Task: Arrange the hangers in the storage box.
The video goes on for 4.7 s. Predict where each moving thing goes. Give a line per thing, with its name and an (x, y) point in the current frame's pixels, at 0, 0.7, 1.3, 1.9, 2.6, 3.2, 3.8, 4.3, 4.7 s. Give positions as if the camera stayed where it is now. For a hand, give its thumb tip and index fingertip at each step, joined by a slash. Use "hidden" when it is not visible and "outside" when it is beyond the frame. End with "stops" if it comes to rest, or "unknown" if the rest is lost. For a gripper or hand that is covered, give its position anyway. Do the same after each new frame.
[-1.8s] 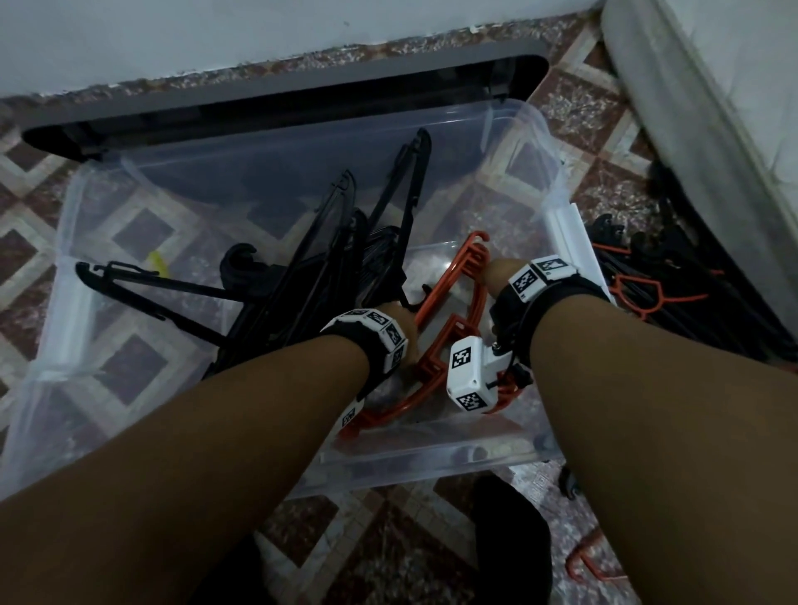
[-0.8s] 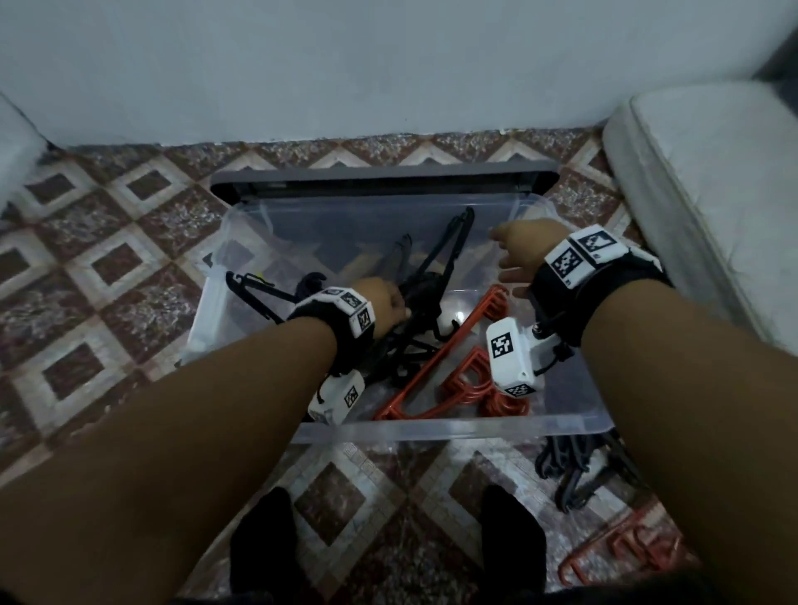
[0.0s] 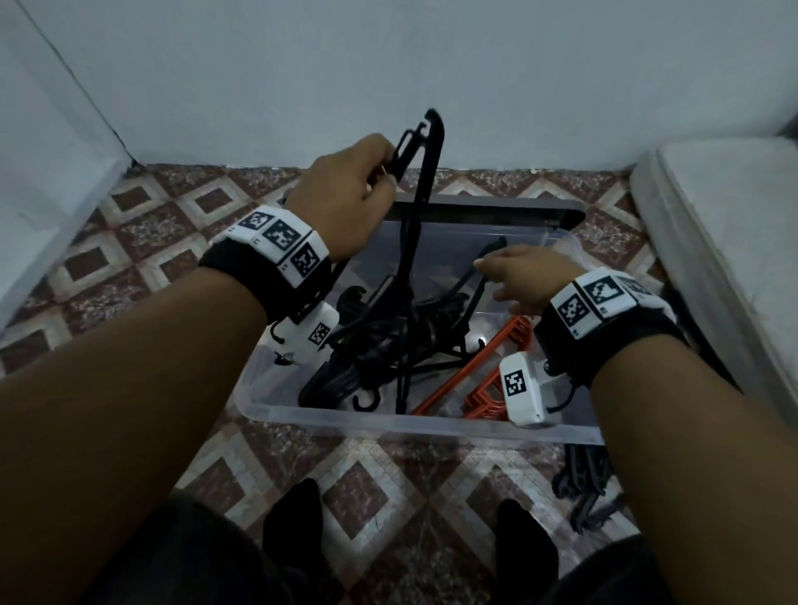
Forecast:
black plastic hanger: (393, 268) (378, 258) (385, 286) (358, 267) (374, 234) (429, 325) (427, 319) (398, 303) (397, 302)
black plastic hanger: (409, 324) (408, 307) (420, 315) (414, 320) (431, 275) (462, 319) (469, 321) (488, 301) (496, 300)
left hand: (389, 173)/(392, 171) (365, 130)/(362, 138) (407, 193)/(406, 186) (362, 143)/(369, 151) (279, 112)/(298, 122) (451, 272)/(465, 246) (457, 267)/(471, 243) (422, 242)/(429, 235) (424, 236)/(435, 237)
right hand: (483, 266)/(477, 260) (415, 315)/(427, 303) (428, 312)/(436, 288) (454, 273)/(444, 272) (466, 221)/(458, 240) (449, 251)/(475, 279) (452, 253)/(467, 289) (504, 256)/(475, 256) (516, 246)/(495, 240)

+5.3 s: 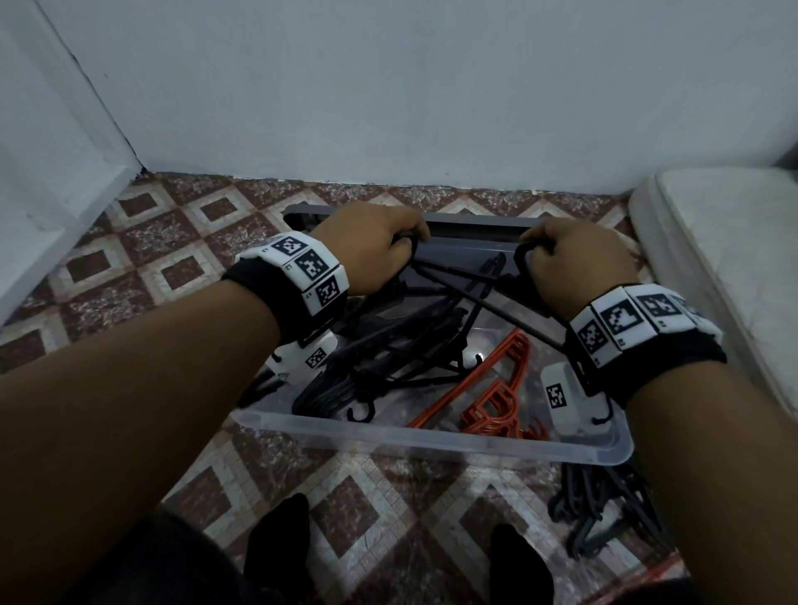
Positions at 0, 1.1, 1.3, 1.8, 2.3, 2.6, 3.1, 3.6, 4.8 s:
black plastic hanger: (368, 306) (453, 329) (468, 324) (499, 302) (493, 316) (488, 324) (493, 299) (537, 323) (486, 334)
black plastic hanger: (517, 297) (471, 325) (477, 320) (504, 302) (499, 316) (494, 324) (500, 299) (544, 323) (492, 334)
black plastic hanger: hidden hidden hidden (385, 346) (418, 311) (456, 305) (461, 280) (371, 248) (467, 334)
left hand: (408, 237)/(425, 236) (459, 258)/(457, 248) (404, 266)/(390, 277) (320, 347)/(325, 345) (442, 264)/(445, 237) (488, 225)/(469, 206) (376, 291)/(371, 295) (316, 172)/(327, 167) (474, 279)/(468, 261)
right hand: (541, 247)/(519, 240) (466, 264)/(447, 258) (470, 264)/(459, 242) (504, 245)/(495, 232) (483, 266)/(468, 255) (470, 249)/(477, 268) (504, 212)/(503, 226) (545, 269)/(518, 258) (478, 278)/(464, 251)

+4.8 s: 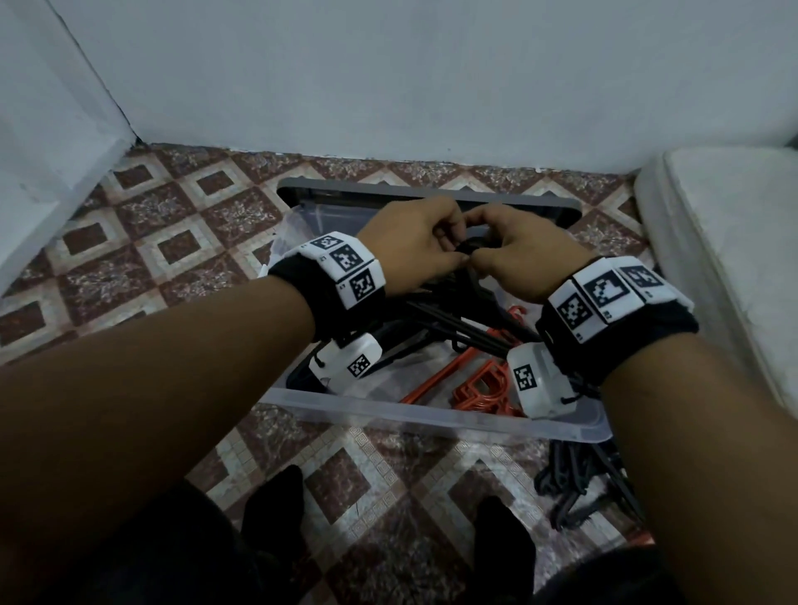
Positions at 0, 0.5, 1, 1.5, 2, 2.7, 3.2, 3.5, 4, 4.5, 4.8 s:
black plastic hanger: (474, 312) (503, 302) (516, 284) (543, 246) (560, 220) (556, 235) (497, 271) (488, 271) (479, 282) (492, 290) (522, 280)
black plastic hanger: (480, 312) (510, 300) (521, 281) (548, 243) (568, 217) (563, 233) (503, 268) (495, 268) (485, 279) (499, 287) (529, 277)
black plastic hanger: (455, 312) (497, 302) (511, 284) (537, 248) (553, 222) (549, 237) (490, 273) (481, 273) (472, 284) (486, 293) (516, 282)
black plastic hanger: (421, 327) (421, 327) (442, 305) (442, 309) (387, 282) (330, 157) (402, 148) (387, 182) (394, 273) (342, 267) (374, 181)
left hand: (463, 256)/(458, 238) (410, 286)/(395, 286) (425, 318)/(414, 299) (434, 307)/(420, 308) (361, 278)/(350, 288) (300, 143)/(297, 158) (335, 116)/(359, 127) (334, 145)/(350, 155) (449, 259)/(437, 202) (380, 171)/(369, 183) (352, 120)/(364, 123)
right hand: (467, 255)/(454, 227) (500, 238)/(487, 212) (532, 224)/(521, 207) (594, 189)/(567, 167) (664, 165)/(654, 109) (616, 178)/(582, 170) (500, 191)/(492, 203) (488, 181)/(489, 216) (465, 191)/(482, 231) (501, 236)/(485, 233) (536, 230)/(516, 226)

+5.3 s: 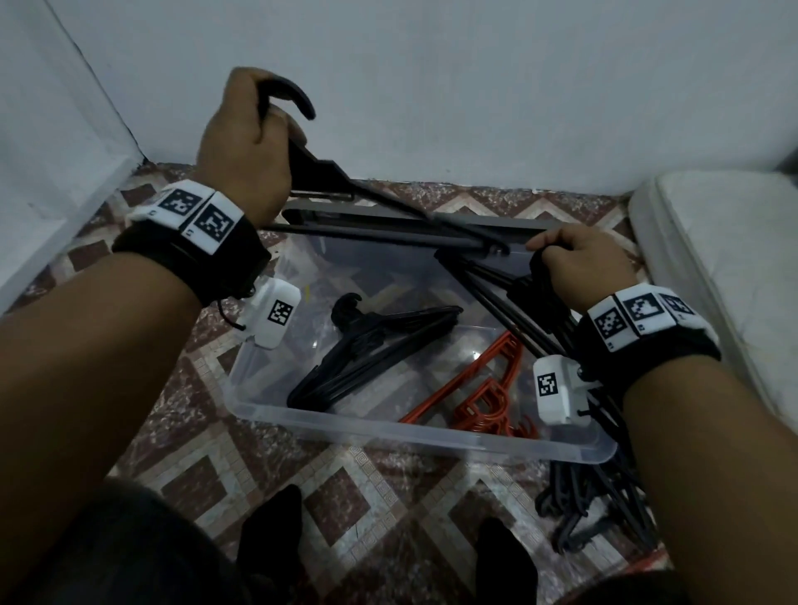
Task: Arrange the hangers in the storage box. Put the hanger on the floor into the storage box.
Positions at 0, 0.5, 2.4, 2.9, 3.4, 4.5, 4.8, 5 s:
black plastic hanger: (530, 306) (472, 322) hidden hidden hidden hidden hidden hidden
black plastic hanger: (536, 303) (478, 319) hidden hidden hidden hidden hidden hidden
black plastic hanger: (524, 308) (466, 324) hidden hidden hidden hidden hidden hidden
black plastic hanger: (330, 200) (435, 325) hidden hidden hidden hidden hidden hidden
stack of black hangers: (365, 347) (365, 347) (372, 333) (370, 336) (371, 338) (537, 375) stops
bunch of red and black hangers: (632, 547) (632, 547) (632, 547) (632, 547) (632, 547) (641, 586) (632, 582) (668, 578)
left hand: (273, 116)/(298, 98) (446, 263)/(463, 234) unknown
right hand: (544, 256)/(526, 252) (443, 264)/(447, 239) (397, 326)/(402, 332) (388, 332)/(393, 335) (517, 272)/(517, 263) (693, 576)/(752, 582) (692, 580)/(745, 588) (732, 558)/(780, 570)

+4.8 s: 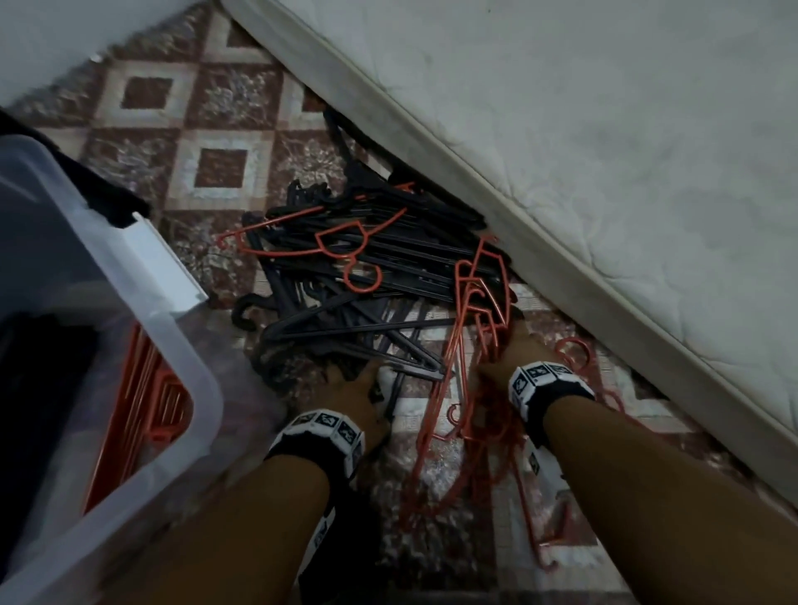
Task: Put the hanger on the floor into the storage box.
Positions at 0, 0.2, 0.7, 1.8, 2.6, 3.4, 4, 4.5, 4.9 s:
bunch of red and black hangers: (471, 380) (484, 360) (379, 289) (393, 282) (398, 291) (393, 291) (474, 86) hidden hidden
left hand: (388, 423)/(378, 355) (395, 438)/(395, 382) (406, 441)/(418, 406) (354, 381)/(345, 354) (371, 378)/(326, 373) (388, 311)/(404, 314) unknown
right hand: (483, 364)/(521, 326) (489, 324)/(528, 293) (384, 271)/(390, 194) (405, 352)/(394, 300) (416, 356)/(396, 309) (423, 336)/(389, 295) (443, 145)/outside unknown

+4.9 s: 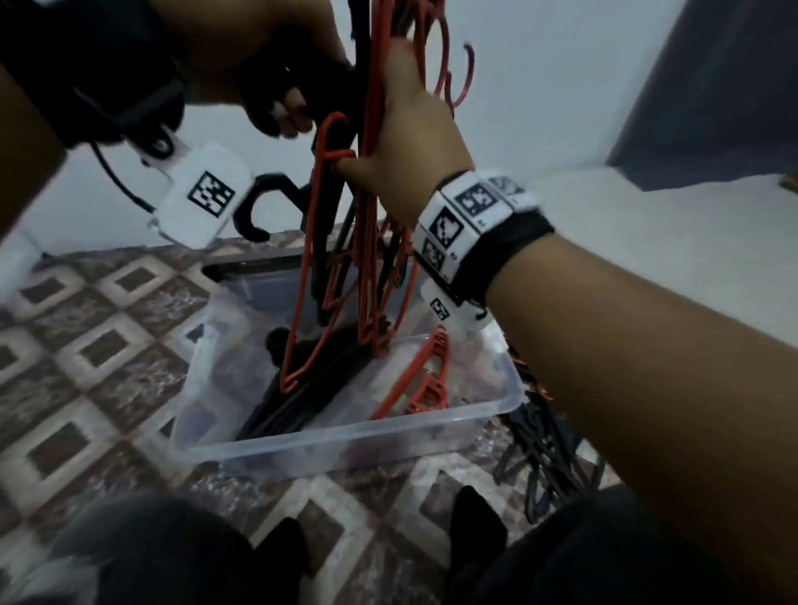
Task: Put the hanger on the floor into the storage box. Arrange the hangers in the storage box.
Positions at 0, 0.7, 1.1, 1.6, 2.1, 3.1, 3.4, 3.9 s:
bunch of red and black hangers: hidden (349, 317) (355, 366) stops
black plastic hanger: hidden (336, 296) (326, 313) (329, 276) (304, 196) (406, 263) (406, 265) (426, 260)
black plastic hanger: hidden hidden hidden hidden (288, 301) (303, 318) (299, 322) (234, 274)

